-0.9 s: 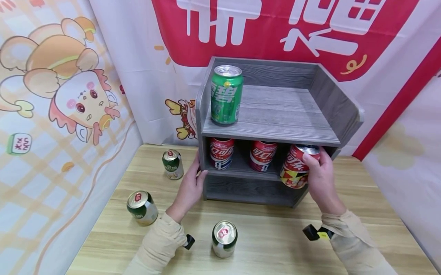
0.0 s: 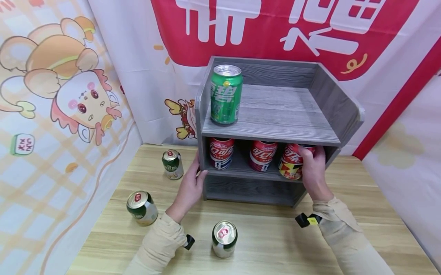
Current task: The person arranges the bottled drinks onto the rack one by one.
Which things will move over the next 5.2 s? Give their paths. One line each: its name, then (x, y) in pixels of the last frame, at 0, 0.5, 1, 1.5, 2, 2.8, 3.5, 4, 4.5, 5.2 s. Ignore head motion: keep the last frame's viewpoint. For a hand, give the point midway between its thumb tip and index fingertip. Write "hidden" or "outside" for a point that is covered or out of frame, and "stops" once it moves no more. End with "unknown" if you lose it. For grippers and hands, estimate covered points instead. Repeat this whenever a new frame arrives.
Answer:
right hand: (299, 142) (297, 142) (297, 142) (296, 144) (297, 145) (306, 140) (305, 141) (308, 141) (308, 142) (303, 153)

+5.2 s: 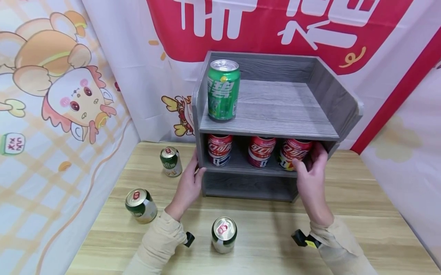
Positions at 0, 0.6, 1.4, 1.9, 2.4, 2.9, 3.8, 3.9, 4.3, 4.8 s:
left hand: (198, 156) (199, 156) (198, 156) (198, 156) (198, 156) (198, 156) (192, 176) (194, 183) (206, 217) (216, 234)
right hand: (302, 149) (313, 164) (325, 172) (303, 171) stops

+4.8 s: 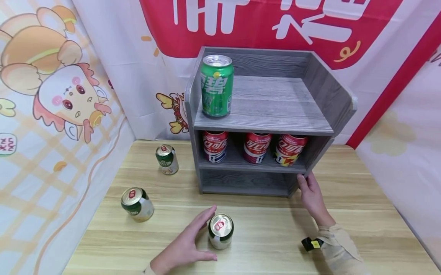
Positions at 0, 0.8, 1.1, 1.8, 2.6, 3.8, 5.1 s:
green and white can with gold lid: (220, 231) (221, 231) (221, 231) (219, 205) (223, 199) (250, 201) (267, 186)
left hand: (213, 231) (220, 230) (222, 229) (219, 202) (222, 194) (248, 197) (264, 184)

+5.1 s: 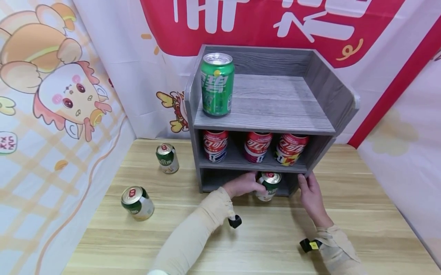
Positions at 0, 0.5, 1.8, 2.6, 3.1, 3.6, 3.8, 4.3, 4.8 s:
green and white can with gold lid: (267, 186) (276, 183) stops
left hand: (264, 184) (273, 185) (272, 181) (274, 182) (276, 179) (265, 176) (258, 175) (252, 179) (244, 192)

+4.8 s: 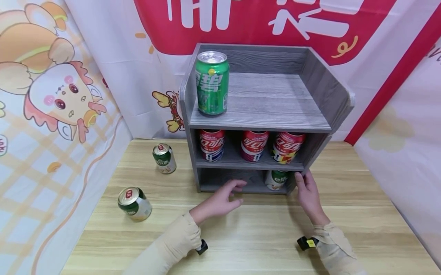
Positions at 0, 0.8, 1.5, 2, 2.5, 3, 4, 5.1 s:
left hand: (241, 191) (206, 204) (131, 192) (99, 192) (116, 196) (135, 200) (136, 201) (141, 202)

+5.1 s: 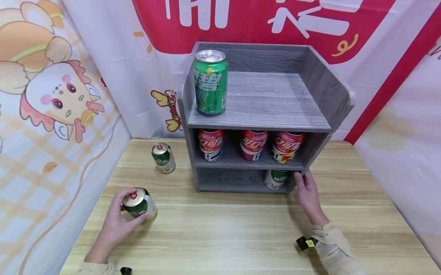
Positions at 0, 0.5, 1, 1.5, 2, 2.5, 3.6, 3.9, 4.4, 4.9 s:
green and white can with gold lid: (140, 204) (149, 204) (154, 201) (160, 200) (174, 199) (197, 197) (231, 192) (236, 189) (242, 184) (248, 181)
left hand: (140, 202) (149, 202) (154, 199) (161, 197) (176, 198) (198, 198) (233, 192) (238, 189) (243, 184) (246, 178)

